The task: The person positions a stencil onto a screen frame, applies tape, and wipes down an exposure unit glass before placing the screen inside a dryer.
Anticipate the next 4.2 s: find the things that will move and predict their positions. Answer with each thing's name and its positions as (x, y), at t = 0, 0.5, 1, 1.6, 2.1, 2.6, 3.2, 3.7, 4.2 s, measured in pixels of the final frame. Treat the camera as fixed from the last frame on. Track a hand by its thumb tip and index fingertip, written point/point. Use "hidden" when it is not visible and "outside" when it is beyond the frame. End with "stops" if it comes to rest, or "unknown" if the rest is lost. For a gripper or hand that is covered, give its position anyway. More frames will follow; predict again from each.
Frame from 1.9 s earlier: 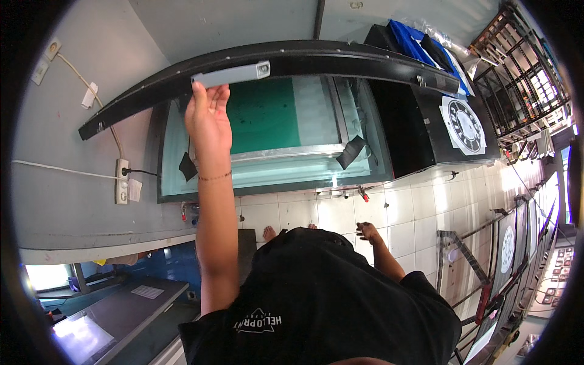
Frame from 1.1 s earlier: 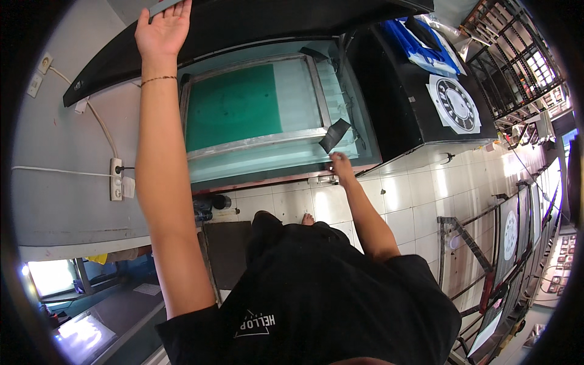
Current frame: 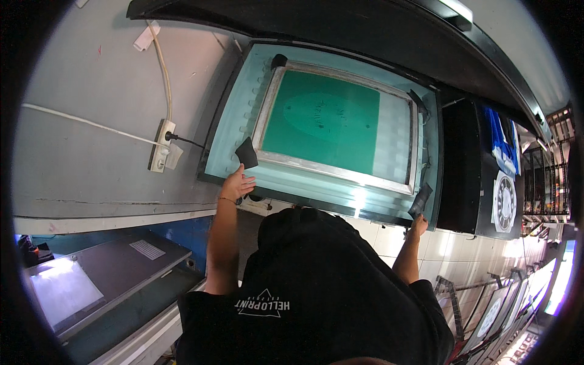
screen frame with green mesh: (338, 126) (338, 126) (338, 126) (338, 126) (338, 126) (338, 126) (338, 126) (339, 127) (348, 133)
wide black corner pad: (246, 153) (237, 156) (230, 157) stops
small black corner pad: (279, 61) (279, 61) (276, 61) (253, 63) (262, 63) stops
left hand: (241, 164)/(244, 172) (232, 160)/(223, 165) (266, 67)/(271, 71) (245, 75)/(247, 77) (228, 171)/(231, 179) (237, 234)/(239, 239) (251, 125)/(247, 121) (261, 112)/(252, 112) (241, 121)/(243, 123)
right hand: (421, 213)/(421, 218) (422, 230)/(420, 235) (427, 259)/(430, 261) (432, 217)/(432, 221) (423, 115)/(420, 118) (429, 114)/(427, 112) (413, 164)/(414, 164) (416, 142)/(414, 143) (434, 159)/(432, 157)

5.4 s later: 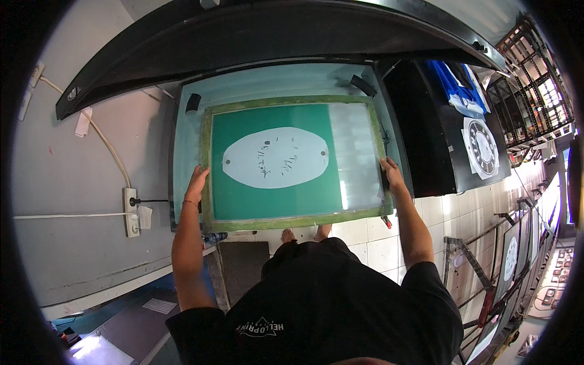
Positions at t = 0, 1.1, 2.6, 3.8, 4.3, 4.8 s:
oval paper stencil: (276, 158) (273, 161) (273, 161) (282, 171) (283, 169) (283, 160)
piece of clear tape: hidden (322, 149) (321, 146) (411, 170) (404, 173) hidden
left hand: (207, 167)/(201, 166) (280, 220)/(275, 208) (289, 223)/(285, 213) (288, 153)/(289, 150) (283, 149)/(285, 146) (284, 143)/(286, 140)
right hand: (383, 159)/(385, 158) (321, 146)/(323, 143) (325, 150)/(319, 149) (411, 170)/(411, 170) (404, 174)/(406, 176) (357, 149)/(361, 144)

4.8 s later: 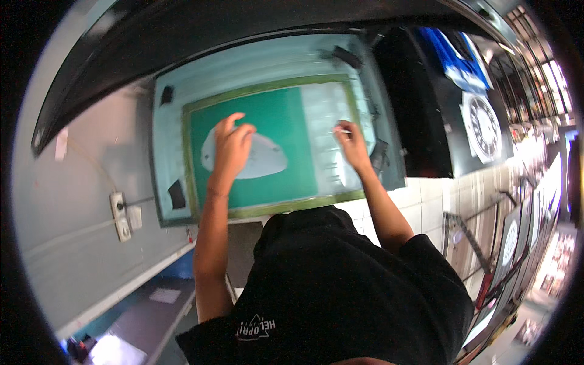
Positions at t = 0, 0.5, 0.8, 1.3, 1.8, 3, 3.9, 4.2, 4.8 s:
oval paper stencil: (251, 153) (228, 150) (213, 162) (230, 161) (284, 158) (510, 121) (484, 126) stops
piece of clear tape: hidden hidden (196, 146) (196, 149) (190, 152) (289, 159) (397, 153) (404, 154) (398, 162)
left hand: (248, 135)/(251, 132) (196, 165)/(193, 154) (197, 155)/(198, 144) (202, 152)/(202, 148) (193, 151)/(193, 149) (281, 161)/(280, 164) (386, 151)/(384, 153) (361, 160)/(356, 150) (268, 180)/(264, 175)
right hand: (336, 132)/(342, 125) (250, 143)/(262, 141) (227, 157)/(235, 155) (221, 166)/(226, 162) (321, 146)/(333, 147) (522, 127)/(523, 126) (399, 154)/(397, 147) (406, 156)/(405, 157) (396, 164)/(400, 168)

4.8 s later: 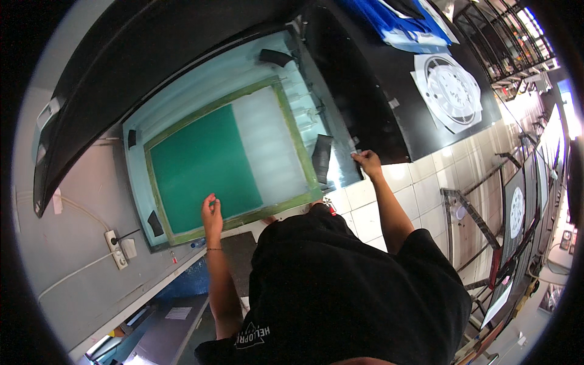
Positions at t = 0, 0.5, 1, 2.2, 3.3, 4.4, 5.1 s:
screen frame with green mesh: (228, 162) (227, 166) (220, 174) (201, 296) (181, 288) (190, 280) (190, 280)
left hand: (217, 200)/(215, 196) (162, 200)/(158, 199) (152, 212)/(156, 213) (218, 314)/(204, 311) (258, 333)/(260, 330) (251, 298)/(254, 297) (255, 252)/(255, 253)
right hand: (353, 156)/(362, 158) (299, 141)/(312, 141) (308, 133)/(313, 137) (200, 300)/(197, 295) (180, 291)/(177, 285) (311, 242)/(316, 235) (328, 244)/(332, 242)

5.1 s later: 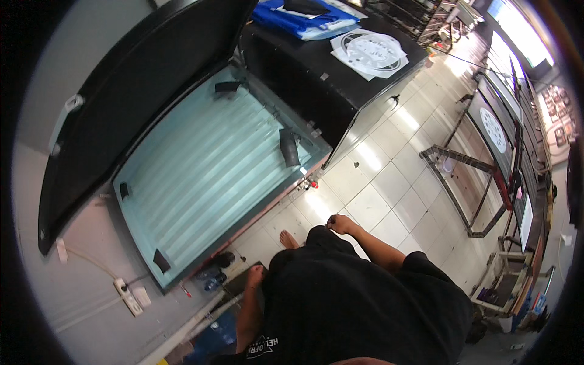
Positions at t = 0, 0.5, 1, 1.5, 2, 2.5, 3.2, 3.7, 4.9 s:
black wiping cloth: (306, 6) (306, 6) (296, 10) outside (226, 153) (170, 214) (145, 210) (151, 209) (230, 175)
left hand: (263, 265)/(264, 267) (275, 220)/(278, 229) (308, 256)/(313, 261) (270, 70)/(265, 70) (217, 160)/(217, 155) (173, 212)/(155, 213) (149, 209)/(135, 213) (155, 210)/(142, 210) (239, 181)/(223, 166)
right hand: (326, 227)/(330, 225) (319, 66)/(317, 68) (315, 9)/(322, 13) outside (255, 124)/(251, 126) (276, 199)/(271, 188) (263, 217)/(262, 206) (269, 210)/(270, 200) (287, 222)/(285, 216)

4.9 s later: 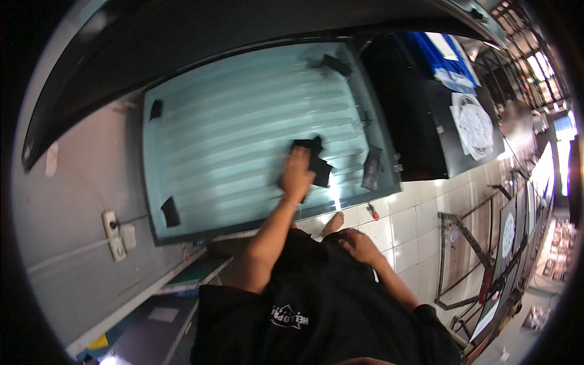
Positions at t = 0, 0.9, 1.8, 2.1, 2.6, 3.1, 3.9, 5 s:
black wiping cloth: (308, 164) (307, 195) (450, 60) (447, 56) stops
left hand: (311, 174)/(305, 150) (308, 205)/(299, 187) (447, 72)/(442, 61) (464, 102)/(460, 93) (376, 252)/(372, 251) (433, 213)/(429, 213) (447, 206)/(443, 206) (396, 289)/(391, 287)
right hand: (344, 242)/(343, 234) (369, 237)/(367, 228) (441, 244)/(440, 243) (442, 235)/(441, 233) (444, 242)/(443, 237) (445, 262)/(442, 260) (463, 247)/(458, 249) (423, 242)/(421, 239)

